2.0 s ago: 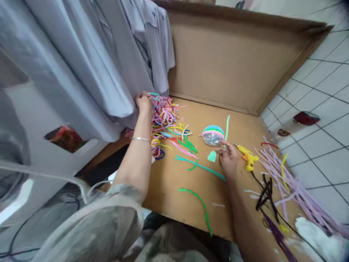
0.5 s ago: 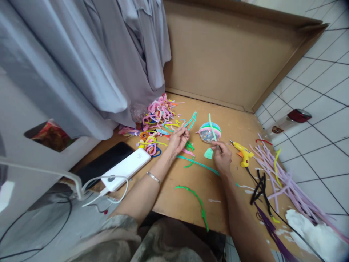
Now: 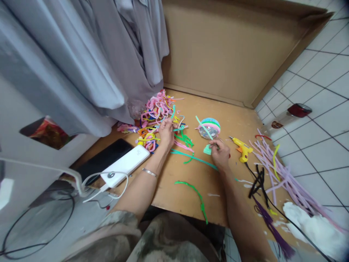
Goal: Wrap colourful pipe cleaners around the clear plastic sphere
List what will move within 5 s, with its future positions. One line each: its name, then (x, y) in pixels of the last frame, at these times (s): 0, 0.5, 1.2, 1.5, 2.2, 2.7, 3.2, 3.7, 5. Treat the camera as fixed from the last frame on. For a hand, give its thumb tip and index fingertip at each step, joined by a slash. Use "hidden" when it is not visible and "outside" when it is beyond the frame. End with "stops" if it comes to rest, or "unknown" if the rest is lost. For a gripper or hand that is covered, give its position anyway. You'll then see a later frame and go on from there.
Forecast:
pale mint pipe cleaner: (204, 128) (197, 132) (199, 137) (200, 134) (200, 132) (202, 132) (203, 129) (202, 130) (200, 128)
bent teal pipe cleaner: (173, 114) (182, 115) (188, 132) (180, 125) (182, 129) (188, 144) (188, 144) (188, 144) (183, 149)
bunch of green pipe cleaners: (185, 138) (185, 138) (187, 141) hidden hidden hidden hidden (171, 111) (164, 124)
left hand: (172, 115)/(171, 122) (178, 119)/(176, 123) (186, 148)/(190, 142) (179, 134)/(180, 133) (173, 129)/(176, 119) (183, 119)/(184, 120) (173, 117)/(172, 119) (173, 113)/(174, 109) (189, 126)/(189, 130)

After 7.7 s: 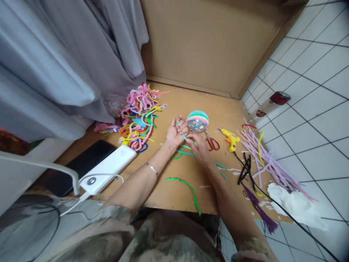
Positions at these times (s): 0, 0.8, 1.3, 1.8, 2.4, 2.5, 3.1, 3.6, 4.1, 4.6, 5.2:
bent teal pipe cleaner: (185, 138) (185, 134) (184, 131) (193, 120) (188, 122) (187, 122) (187, 124) (183, 130) (177, 129) (187, 123) (181, 124)
left hand: (175, 117)/(180, 118) (162, 113)/(164, 122) (150, 113)/(156, 122) (154, 112)/(160, 121) (183, 116)/(185, 119) (183, 116)/(185, 119) (181, 119)/(184, 118) (177, 116)/(177, 122) (174, 115)/(173, 122) (195, 127)/(198, 130) (185, 119)/(185, 126)
right hand: (187, 139)/(184, 139) (195, 137)/(193, 140) (201, 136)/(199, 141) (210, 132)/(207, 135) (204, 134)/(203, 140) unknown

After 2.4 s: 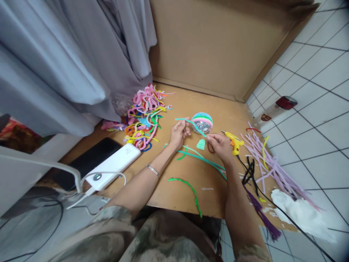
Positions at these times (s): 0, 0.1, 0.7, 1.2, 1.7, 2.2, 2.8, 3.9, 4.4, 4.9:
bent teal pipe cleaner: (193, 124) (192, 124) (191, 125) (187, 131) (182, 130) (192, 124) (186, 125) (178, 126) (178, 125) (178, 122)
left hand: (187, 118)/(189, 120) (187, 118)/(189, 121) (185, 120)/(188, 120) (181, 117)/(181, 123) (179, 116)/(177, 123) (199, 129)/(201, 132) (189, 120)/(189, 127) (202, 136)/(198, 139) (198, 129)/(194, 137) (197, 129)/(196, 134)

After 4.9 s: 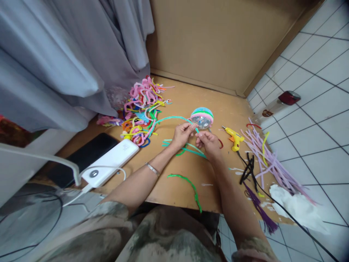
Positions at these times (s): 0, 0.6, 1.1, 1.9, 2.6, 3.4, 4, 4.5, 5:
bent teal pipe cleaner: (177, 117) (178, 116) (180, 118) (187, 122) (192, 126) (192, 121) (190, 116) stops
left hand: (197, 125)/(196, 130) (191, 117)/(192, 123) (176, 108)/(175, 114) (163, 106)/(164, 109) (159, 110)/(160, 116) (156, 107)/(161, 112) (174, 109)/(179, 109) (190, 124)/(193, 119) (193, 126)/(194, 125)
right hand: (197, 133)/(197, 137) (197, 134)/(197, 138) (206, 134)/(206, 138) (220, 130)/(222, 136) (220, 130)/(224, 137) (221, 128)/(223, 134) (219, 126)/(216, 130) (224, 124)/(221, 128) (223, 123)/(219, 128)

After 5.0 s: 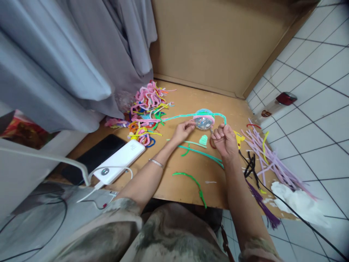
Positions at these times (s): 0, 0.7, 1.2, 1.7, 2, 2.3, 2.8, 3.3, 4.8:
bent teal pipe cleaner: (196, 114) (158, 76) (128, 124) stops
right hand: (224, 122)/(221, 128) (183, 99)/(177, 100) (194, 119)/(189, 120) (203, 142)/(205, 142) (202, 142)/(204, 140) (201, 144)/(202, 141) (199, 145)/(198, 147) (209, 144)/(209, 146) (195, 186)/(189, 192)

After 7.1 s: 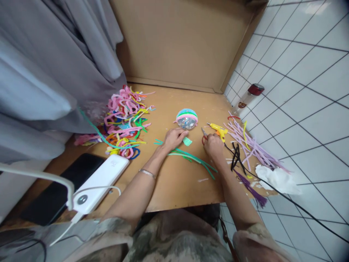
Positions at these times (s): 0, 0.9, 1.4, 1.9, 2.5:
long teal pipe cleaner: (191, 155) (178, 147) (187, 146) (199, 130) (199, 129)
left hand: (188, 132)/(185, 139) (177, 123)/(175, 133) (173, 122)/(177, 125) (178, 125)/(181, 129) (191, 137)/(188, 143)
right hand: (208, 138)/(209, 139) (180, 150)/(180, 151) (181, 143)/(185, 145) (196, 126)/(196, 131) (197, 126)/(197, 130)

